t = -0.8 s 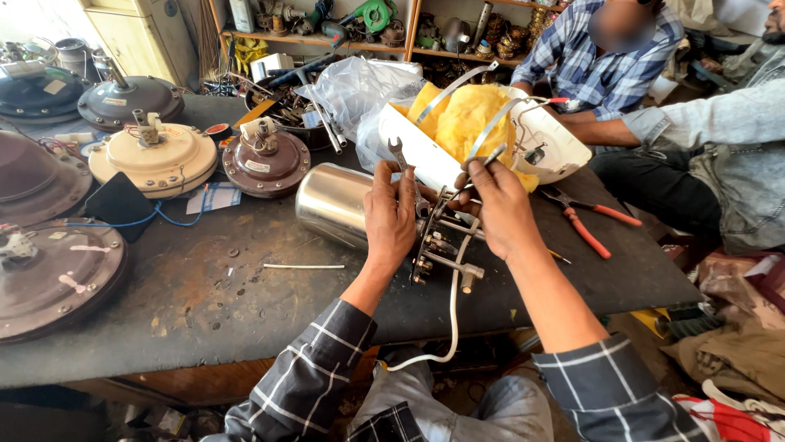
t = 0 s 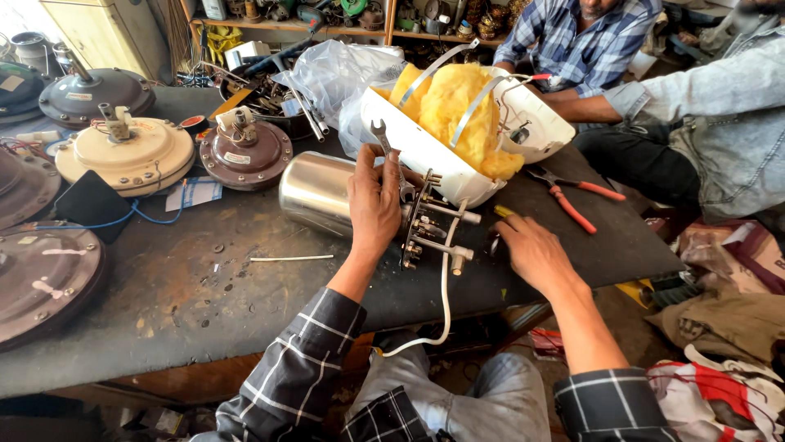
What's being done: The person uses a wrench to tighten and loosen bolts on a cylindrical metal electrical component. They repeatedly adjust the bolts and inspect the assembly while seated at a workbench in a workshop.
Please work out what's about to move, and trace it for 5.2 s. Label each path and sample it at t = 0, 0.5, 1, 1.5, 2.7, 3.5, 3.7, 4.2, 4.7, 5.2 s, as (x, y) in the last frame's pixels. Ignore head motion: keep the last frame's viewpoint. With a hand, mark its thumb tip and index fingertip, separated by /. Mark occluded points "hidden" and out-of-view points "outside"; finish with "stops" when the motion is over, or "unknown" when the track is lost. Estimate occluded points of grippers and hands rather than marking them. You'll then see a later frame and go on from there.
small metal nut: hidden hidden hidden hidden hidden (436, 198) (453, 205) (492, 222) (527, 237) (527, 237)
right hand: (514, 242)/(494, 223) (429, 198)/(440, 197) (448, 196)/(447, 197) (444, 201)/(454, 192) (429, 203)/(435, 194) (434, 199)/(438, 193) (475, 208)/(482, 196) (475, 207)/(479, 196) (427, 202)/(434, 191) (426, 202)/(432, 191)

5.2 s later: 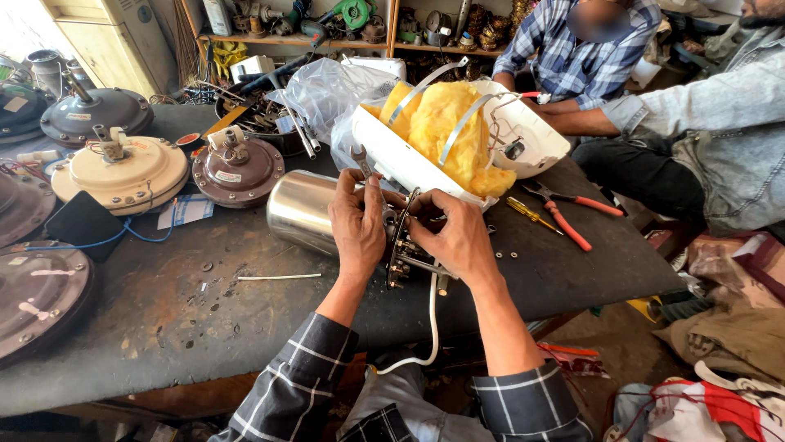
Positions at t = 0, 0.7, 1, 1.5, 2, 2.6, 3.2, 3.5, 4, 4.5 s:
open-end steel wrench: (363, 165) (364, 165) (364, 164) (363, 165) (363, 167) (360, 166) (360, 171) (361, 185) (348, 250) (364, 268)
left hand: (374, 176)/(374, 185) (375, 176)/(373, 185) (375, 176)/(372, 185) (374, 177)/(372, 186) (374, 177)/(372, 186) (372, 177)/(369, 186) (374, 181)/(371, 184) (363, 180)/(366, 170) (361, 246)/(356, 229) (369, 259)/(376, 232)
right hand: (409, 222)/(414, 211) (409, 218)/(414, 209) (407, 221)/(412, 206) (407, 223)/(415, 203) (408, 223)/(413, 210) (402, 222)/(412, 202) (500, 243)/(509, 217) (496, 256)/(503, 236) (506, 249)/(509, 240) (506, 251)/(507, 243)

